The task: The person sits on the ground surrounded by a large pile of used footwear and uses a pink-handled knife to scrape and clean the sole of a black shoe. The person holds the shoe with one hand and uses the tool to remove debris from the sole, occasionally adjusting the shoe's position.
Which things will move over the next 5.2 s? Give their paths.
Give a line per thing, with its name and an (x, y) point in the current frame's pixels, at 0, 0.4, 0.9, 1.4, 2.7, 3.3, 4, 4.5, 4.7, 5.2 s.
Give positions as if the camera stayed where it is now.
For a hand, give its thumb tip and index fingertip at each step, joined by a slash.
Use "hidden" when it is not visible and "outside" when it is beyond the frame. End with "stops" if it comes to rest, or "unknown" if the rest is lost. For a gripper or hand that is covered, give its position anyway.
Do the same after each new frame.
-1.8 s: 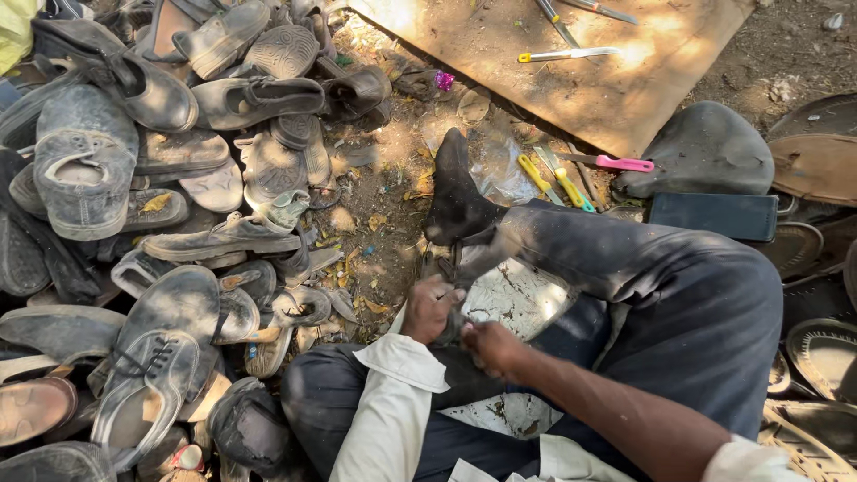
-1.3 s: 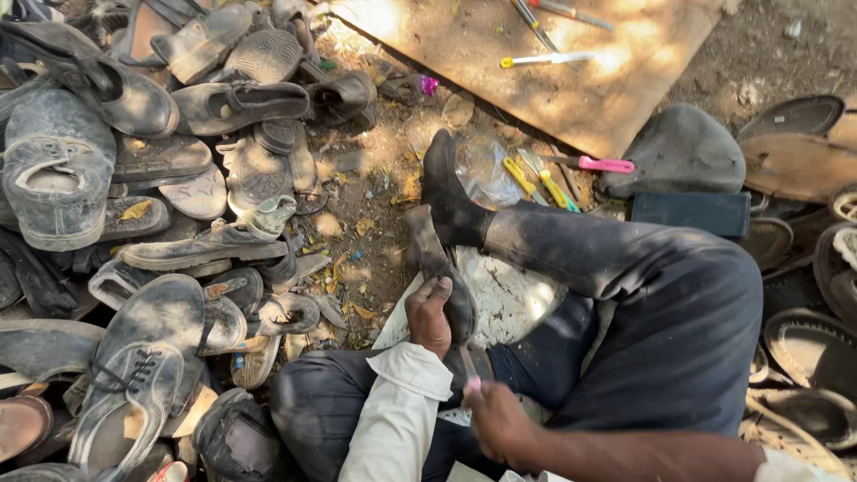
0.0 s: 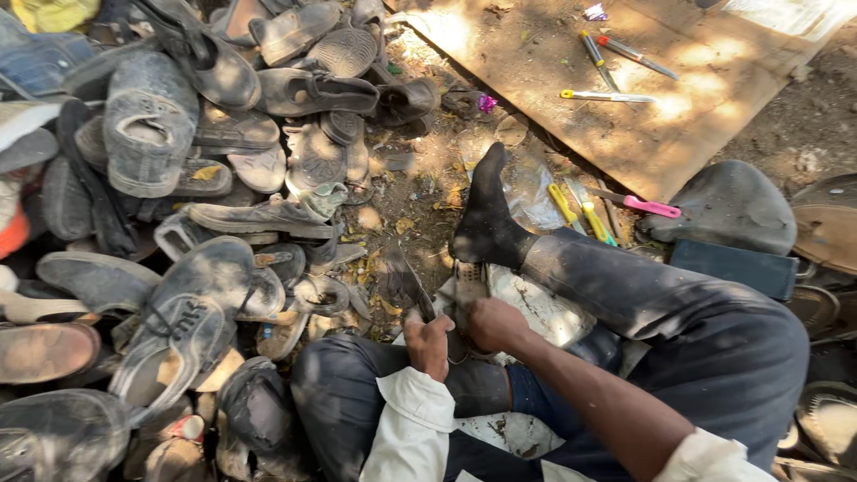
pink-handled knife: (454, 303) (461, 327) (507, 314) (561, 300) (684, 311) (508, 326) (561, 290) (792, 386) outside (638, 305)
black shoe: (416, 292) (438, 315) (461, 353) (478, 329) hidden hidden hidden hidden hidden hidden
worn brown sole: (469, 288) (469, 288) (469, 288) (469, 288) (608, 301) hidden hidden hidden hidden hidden
greenish shoe upper: hidden hidden hidden hidden hidden (421, 285) (417, 295) (413, 287) (415, 282) (523, 379)
tan grid-pattern sole: hidden hidden hidden hidden hidden (453, 291) (492, 307) (669, 373) (763, 329) hidden
left hand: (445, 318)/(436, 318) (456, 362)/(448, 347) (476, 392)/(463, 369) (487, 374)/(471, 387) (373, 243)/(360, 235) (405, 273)/(402, 292) (399, 308)/(392, 302) (381, 273)/(380, 282) (383, 265)/(392, 271) (484, 300)/(492, 291)
right hand: (476, 324)/(478, 325) (470, 332)/(463, 329) (499, 355)/(490, 353) (575, 317)/(568, 294) (608, 326)/(598, 332) (490, 349)/(507, 352) (532, 324)/(552, 322) (729, 417)/(724, 402) (763, 392)/(761, 385) (603, 320)/(607, 330)

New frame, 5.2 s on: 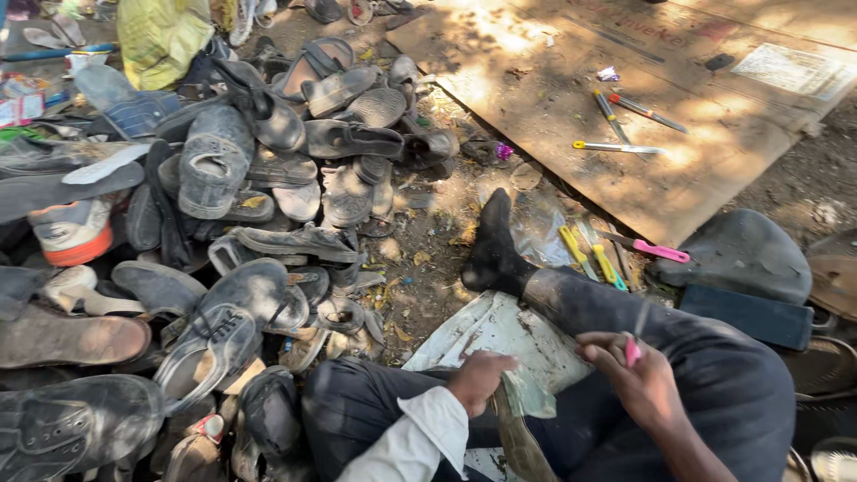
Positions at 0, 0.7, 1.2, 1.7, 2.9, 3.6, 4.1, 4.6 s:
pink-handled knife: (635, 337) (570, 346) (569, 340) (564, 354) (478, 319) (481, 334) (480, 344) (483, 340)
dusty grey lace-up shoe: (297, 242) (370, 243) (463, 297) (462, 304) (454, 310) (458, 303) (458, 303) (470, 302)
left hand: (487, 327)/(496, 319) (388, 254)/(393, 248) (461, 345)/(451, 333) (465, 345)/(456, 334) (468, 330)/(465, 334) (462, 332)/(464, 339) (467, 334)/(464, 337) (482, 329)/(478, 328)
right hand: (599, 351)/(605, 362) (552, 361)/(569, 379) (551, 356)/(569, 376) (548, 365)/(561, 386) (486, 329)/(497, 334) (489, 348)/(501, 358) (488, 355)/(498, 363) (490, 355)/(494, 375)

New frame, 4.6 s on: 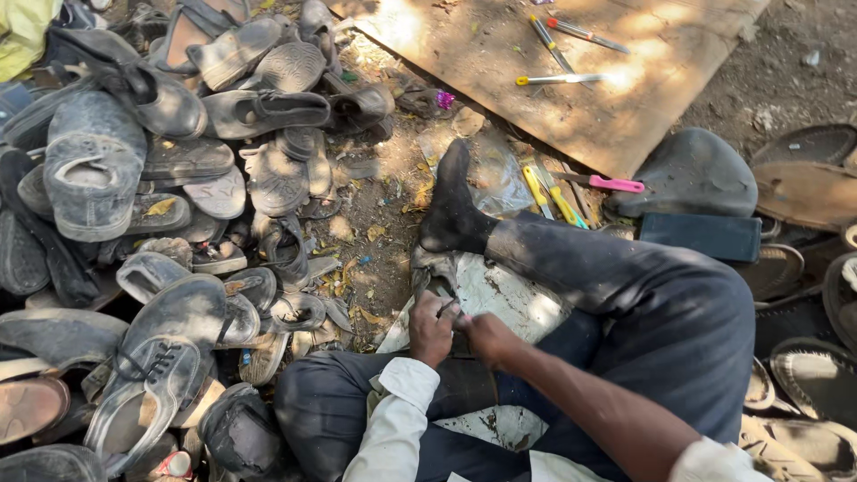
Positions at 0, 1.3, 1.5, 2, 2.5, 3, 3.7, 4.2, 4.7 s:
pink-handled knife: (455, 313) (479, 316) (475, 338) (479, 326) (478, 313) (453, 270) (470, 334) (473, 315) (470, 322)
dusty grey lace-up shoe: (437, 280) (467, 281) (470, 286) (471, 297) (469, 297) (460, 281) (440, 270) (446, 277) (440, 282)
left hand: (453, 306)/(449, 305) (466, 284)/(471, 282) (461, 277)/(466, 275) (463, 304)/(466, 294) (463, 291)/(460, 294) (456, 280)/(452, 281) (439, 270)/(435, 276) (462, 296)/(452, 291) (455, 290)/(448, 288)
right hand: (465, 328)/(472, 345) (476, 342)/(481, 353) (467, 350)/(473, 361) (476, 331)/(476, 349) (482, 307)/(481, 325) (467, 286)/(473, 315) (468, 332)/(467, 355) (475, 314)/(478, 321) (475, 329)/(479, 333)

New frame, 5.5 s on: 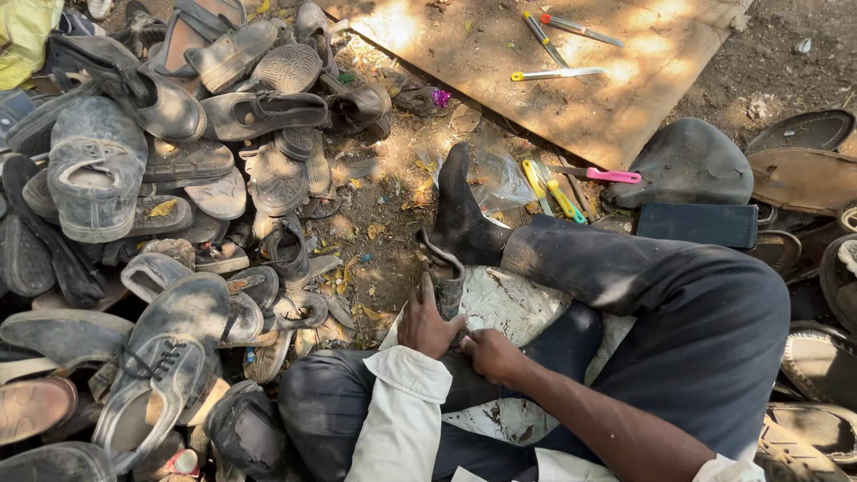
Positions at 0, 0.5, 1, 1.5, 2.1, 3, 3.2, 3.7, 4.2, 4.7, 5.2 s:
pink-handled knife: (465, 337) (486, 354) (480, 347) (477, 349) (448, 287) (444, 294) (454, 316) (463, 345) (494, 334) (492, 311) (473, 317)
dusty grey lace-up shoe: (443, 283) (447, 273) (448, 276) (442, 286) (435, 315) (453, 341) (456, 354) (452, 366) (402, 344) (419, 302) (427, 309)
left hand: (462, 312)/(419, 269) (466, 298)/(436, 286) (467, 290)/(440, 287) (453, 296)/(434, 295) (428, 296)/(413, 275) (428, 305)/(426, 305) (430, 308)/(423, 312) (425, 333)/(417, 345) (364, 324)/(358, 332) (432, 303)/(406, 288) (436, 317)/(421, 293)
right hand: (463, 340)/(465, 356) (490, 363)/(499, 375) (474, 354)/(480, 367) (473, 360)/(473, 375) (467, 300)/(464, 296) (464, 315)/(467, 317) (470, 326)/(471, 331) (491, 353)/(470, 343) (516, 349)/(505, 339) (514, 337)/(500, 323) (486, 328)/(479, 313)

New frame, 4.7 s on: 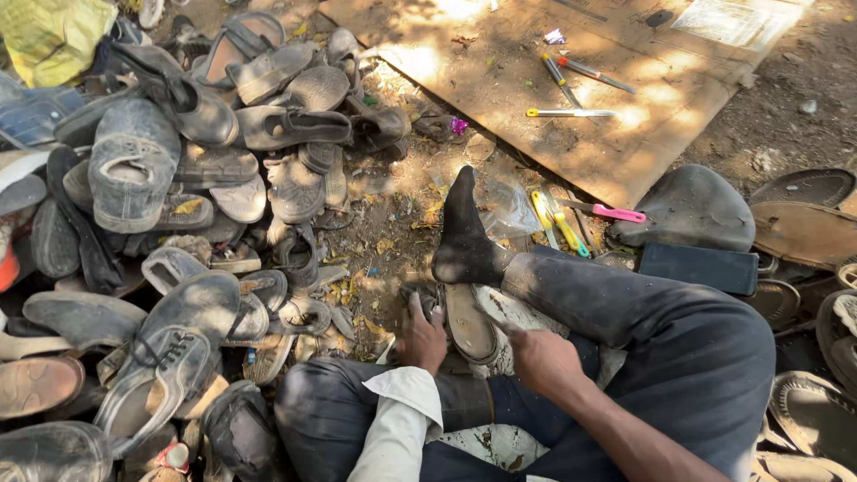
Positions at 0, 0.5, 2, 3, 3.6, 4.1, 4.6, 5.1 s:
pink-handled knife: (497, 320) (478, 325) hidden (548, 318) (513, 373) (439, 296) (445, 308) (445, 306)
small dusty black shoe: (297, 257) (297, 257) (297, 257) (422, 270) (423, 298) (413, 289) (413, 279) (426, 279)
left hand: (439, 308)/(415, 292) (442, 322)/(429, 298) (383, 293)/(379, 291) (425, 317)/(417, 311) (433, 309)/(432, 306) (437, 306)/(433, 310) (425, 310)/(428, 311) (435, 304)/(429, 301)
right hand: (517, 347)/(504, 333) (490, 336)/(485, 321) (578, 263)/(583, 254) (549, 331)/(548, 322) (526, 392)/(522, 375) (446, 303)/(457, 309) (456, 322)/(467, 327) (452, 313)/(461, 323)

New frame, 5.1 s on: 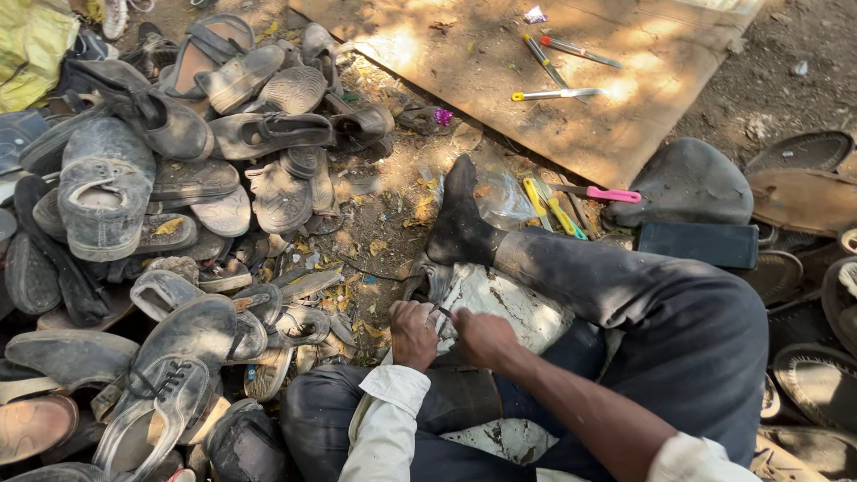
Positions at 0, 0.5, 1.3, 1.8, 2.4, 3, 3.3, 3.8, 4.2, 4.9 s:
pink-handled knife: (447, 313) (459, 321) (486, 327) (484, 355) (486, 335) (481, 301) (482, 320) (477, 336) (461, 314) (450, 319)
small dusty black shoe: (427, 292) (438, 288) (465, 288) (474, 295) (478, 289) (427, 305) (424, 309) (427, 316) (425, 310) (446, 287)
left hand: (437, 313)/(431, 310) (453, 307)/(449, 307) (473, 293)/(478, 291) (470, 289)/(476, 286) (465, 311)/(475, 299) (470, 300)/(468, 300) (463, 297)/(457, 292) (454, 291)/(448, 289) (453, 288)/(441, 283) (442, 298)/(434, 295)
right hand: (455, 320)/(465, 329) (461, 325)/(471, 338) (488, 332)/(494, 344) (484, 367)/(491, 371) (482, 344)/(485, 349) (482, 305)/(486, 315) (484, 327)/(492, 342) (480, 339)/(486, 353) (461, 317)/(463, 330) (456, 329)/(458, 350)

